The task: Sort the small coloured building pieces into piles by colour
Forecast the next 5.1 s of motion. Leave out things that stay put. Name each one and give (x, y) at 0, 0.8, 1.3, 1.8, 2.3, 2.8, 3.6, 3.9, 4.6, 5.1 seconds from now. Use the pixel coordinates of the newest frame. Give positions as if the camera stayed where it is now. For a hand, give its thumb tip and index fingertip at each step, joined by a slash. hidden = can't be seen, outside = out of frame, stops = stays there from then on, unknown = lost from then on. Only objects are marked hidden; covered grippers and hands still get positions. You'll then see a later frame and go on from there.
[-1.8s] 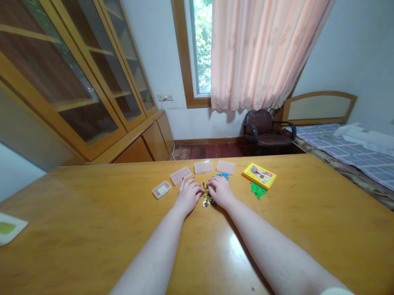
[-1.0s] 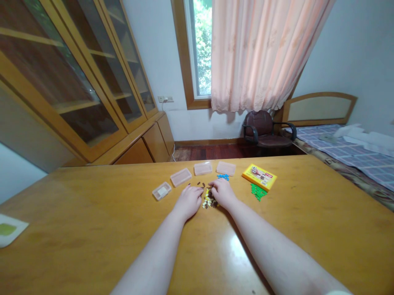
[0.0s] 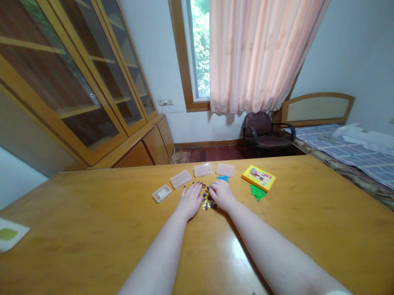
left hand: (202, 194)/(201, 185) (202, 194)/(204, 185) (203, 202)/(211, 195) (200, 201)/(210, 195) (199, 201)/(207, 196) (200, 202)/(209, 196) (202, 198)/(207, 193) (203, 200)/(210, 196) (202, 200)/(208, 194) (202, 197)/(203, 189)
right hand: (209, 189)/(208, 192) (205, 193)/(203, 188) (215, 183)/(211, 190) (214, 184)/(212, 192) (212, 186)/(211, 195) (213, 184)/(211, 190) (216, 181)/(215, 192) (212, 184)/(213, 194) stops

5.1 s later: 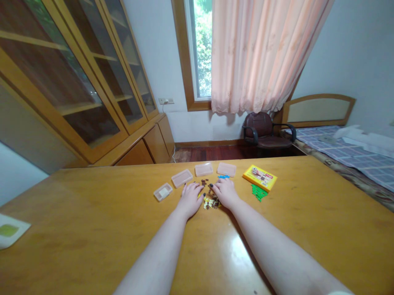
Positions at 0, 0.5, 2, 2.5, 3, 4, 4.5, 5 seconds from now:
left hand: (203, 195)/(204, 188) (203, 192)/(205, 186) (196, 185)/(199, 184) (199, 191)/(199, 197) (198, 201)/(204, 200) (196, 197)/(201, 198) (195, 196)/(201, 197) (198, 201)/(205, 203)
right hand: (212, 185)/(213, 190) (207, 190)/(207, 191) (217, 180)/(214, 188) (211, 186)/(212, 193) (213, 184)/(211, 189) (206, 200)/(206, 205) (209, 191)/(206, 190) (212, 188)/(211, 193)

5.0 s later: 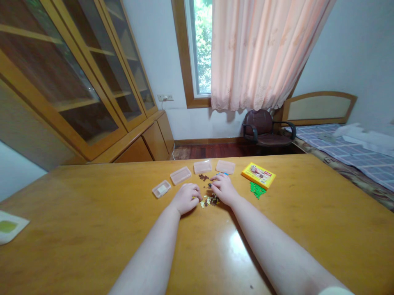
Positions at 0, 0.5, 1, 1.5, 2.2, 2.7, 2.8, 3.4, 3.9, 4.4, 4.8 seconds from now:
left hand: (197, 198)/(204, 200) (197, 197)/(200, 202) (198, 199)/(206, 202) (199, 199)/(206, 202) (198, 194)/(203, 185) (199, 192)/(204, 184) (199, 193)/(205, 186) (200, 191)/(205, 184) (208, 193)/(212, 185) (205, 195)/(212, 191) (205, 195)/(210, 194)
right hand: (210, 185)/(209, 190) (206, 197)/(209, 201) (208, 189)/(211, 195) (207, 200)/(212, 206) (206, 191)/(208, 194) (208, 187)/(206, 187) (209, 185)/(206, 182) (216, 178)/(214, 186) (213, 180)/(212, 188) (214, 179)/(213, 187) (215, 179)/(212, 184)

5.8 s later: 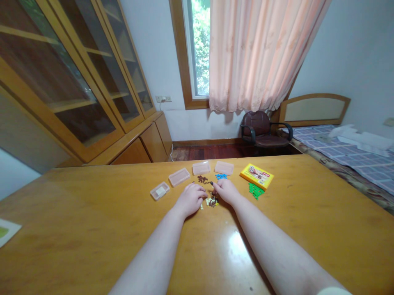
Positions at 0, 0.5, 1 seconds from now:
left hand: (202, 197)/(209, 199) (199, 196)/(207, 189) (200, 197)/(209, 192)

